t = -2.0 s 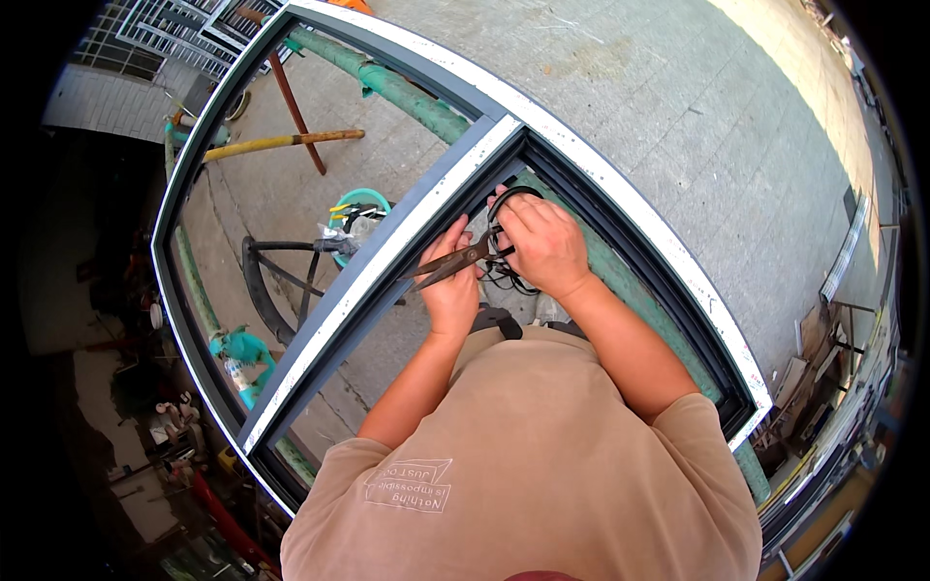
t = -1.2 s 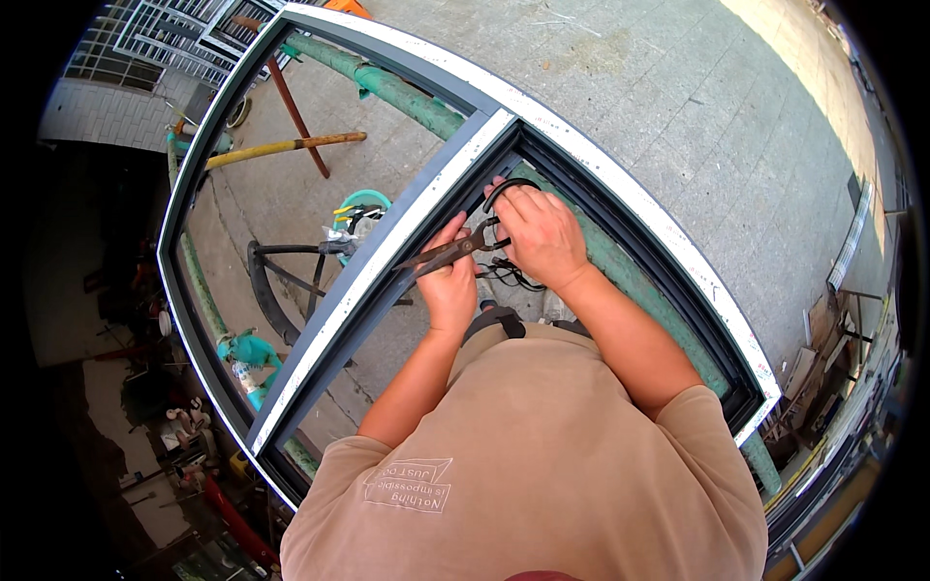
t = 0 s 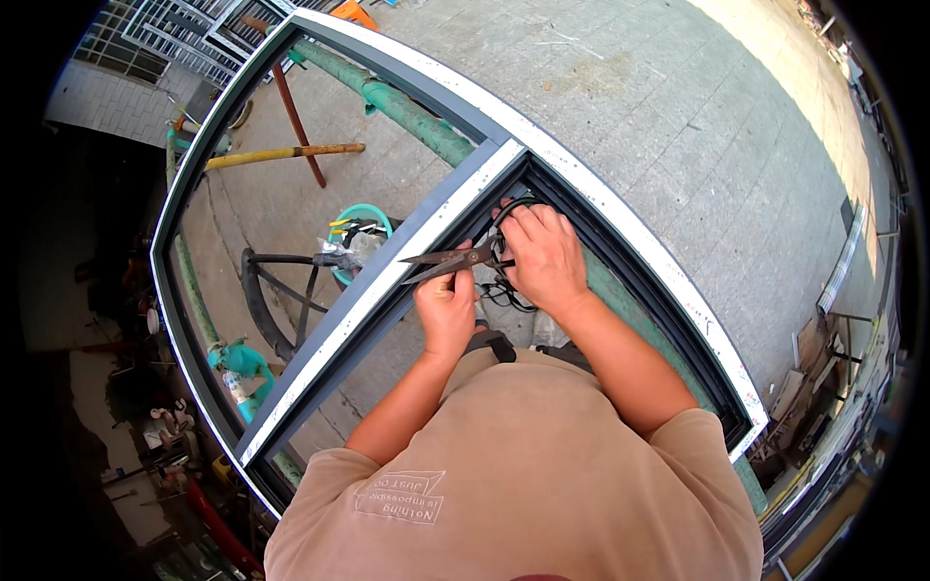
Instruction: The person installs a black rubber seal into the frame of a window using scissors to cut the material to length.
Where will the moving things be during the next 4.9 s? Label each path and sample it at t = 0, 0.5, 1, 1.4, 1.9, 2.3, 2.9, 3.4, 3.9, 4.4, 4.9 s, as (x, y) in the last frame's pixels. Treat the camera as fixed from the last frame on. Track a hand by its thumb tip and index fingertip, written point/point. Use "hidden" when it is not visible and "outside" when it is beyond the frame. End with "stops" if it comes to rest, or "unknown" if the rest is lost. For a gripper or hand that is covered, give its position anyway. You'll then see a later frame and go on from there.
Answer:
black-handled metal scissors: (481, 254) (482, 253) (482, 271) (478, 266) (481, 256) (484, 253) (498, 242) (514, 129) (503, 132) stops
black rubber seal strip: (478, 240) (473, 273) (467, 264) (459, 258) (474, 244) (478, 242) (460, 267) (466, 262) (477, 248) stops
left hand: (465, 264)/(474, 250) (466, 280)/(474, 276) (458, 286)/(466, 290) (455, 280)/(462, 285) (469, 271)/(475, 258) (472, 265)/(478, 253) (468, 260)/(471, 247) (473, 258)/(475, 244) (469, 256)/(472, 241) stops
right hand: (514, 253)/(508, 229) (518, 248)/(511, 230) (516, 258)/(499, 232) (515, 258)/(498, 235) (511, 252)/(505, 225) (516, 243)/(515, 226) (514, 242)/(516, 222) (542, 152)/(551, 124) (501, 228)/(515, 233) (487, 219)/(485, 244) (487, 222)/(486, 244)

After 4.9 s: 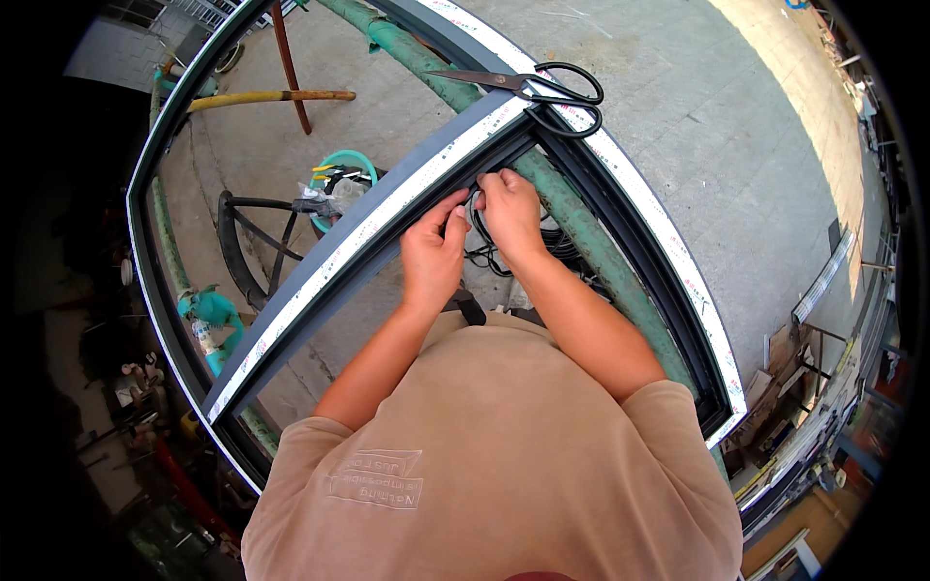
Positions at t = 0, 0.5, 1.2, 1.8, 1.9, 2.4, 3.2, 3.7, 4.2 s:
black rubber seal strip: (472, 195) (473, 192) (453, 201) (458, 203) (460, 202) (467, 201) (434, 265) (380, 289) (367, 280)
left hand: (460, 210)/(464, 196) (459, 212)/(463, 197) (454, 210)/(456, 194) (462, 212)/(464, 198) (461, 212)/(463, 196) (465, 212)/(467, 193) (404, 311)/(416, 320) (335, 351)/(331, 342) (336, 334)/(331, 319)
right hand: (485, 175)/(480, 198) (496, 166)/(480, 193) (330, 432)/(364, 398) (426, 331)/(441, 318) (458, 252)/(465, 256) (477, 182)/(474, 205) (479, 174)/(487, 189) (501, 169)/(497, 175) (443, 218)/(447, 236)

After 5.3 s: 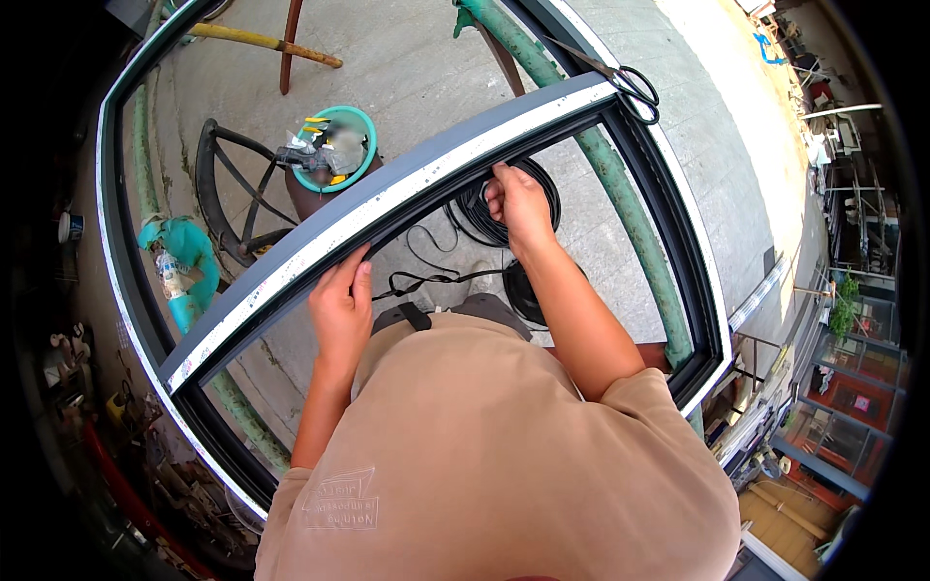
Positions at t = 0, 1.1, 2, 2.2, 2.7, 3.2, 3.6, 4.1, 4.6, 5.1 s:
black rubber seal strip: (421, 214) (439, 193) (437, 193) (421, 204) (401, 223) (405, 221) (416, 214) (389, 238) (392, 232) (401, 225)
right hand: (493, 165)/(495, 185) (531, 141)/(521, 162) (527, 141)/(521, 164) (494, 160)/(493, 179) (442, 194)/(451, 212) (457, 186)/(456, 204) (482, 173)/(466, 198) (409, 220)/(406, 242) (415, 212)/(408, 236) (440, 197)/(427, 224)

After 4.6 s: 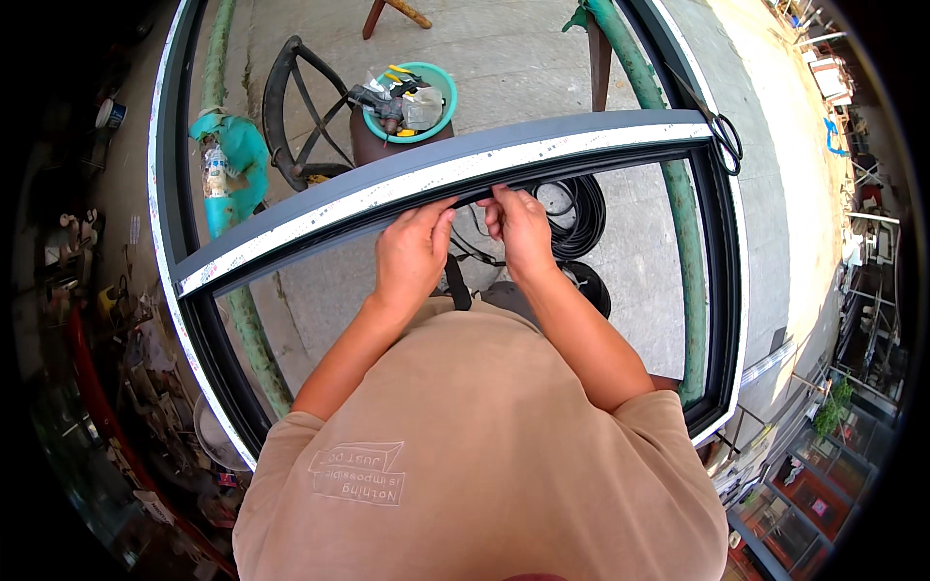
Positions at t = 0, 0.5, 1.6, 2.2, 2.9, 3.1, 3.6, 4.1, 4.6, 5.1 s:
black rubber seal strip: (472, 196) (483, 192) (437, 242) (426, 265) (336, 245) (337, 260) (323, 244) (311, 246) (330, 243) (335, 235)
left hand: (451, 214)/(452, 199) (449, 216)/(450, 202) (438, 274)/(422, 263) (392, 324)/(390, 321) (344, 295)/(347, 292) (260, 321)/(262, 315) (277, 320)/(277, 317) (267, 325)/(272, 327) (248, 326)/(261, 349) (246, 293)/(241, 287)
right hand: (499, 184)/(484, 206) (527, 178)/(505, 200) (471, 187)/(468, 212) (494, 178)/(489, 191) (486, 181)/(476, 205) (485, 183)/(472, 206) (484, 184)/(474, 206) (489, 182)/(476, 203) stops

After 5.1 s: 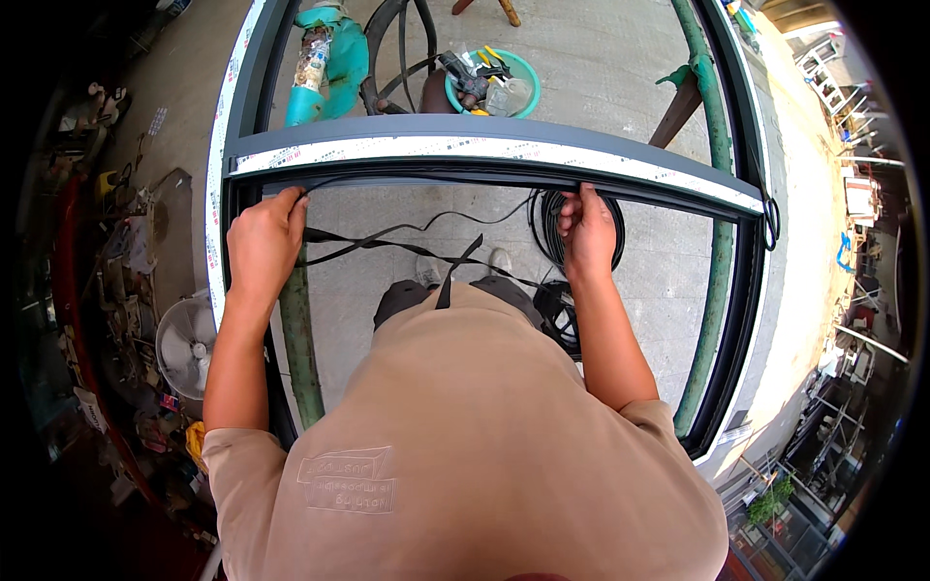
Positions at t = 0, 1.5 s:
black rubber seal strip: (429, 174) (409, 170)
right hand: (586, 182)/(568, 197) (509, 174)/(490, 192)

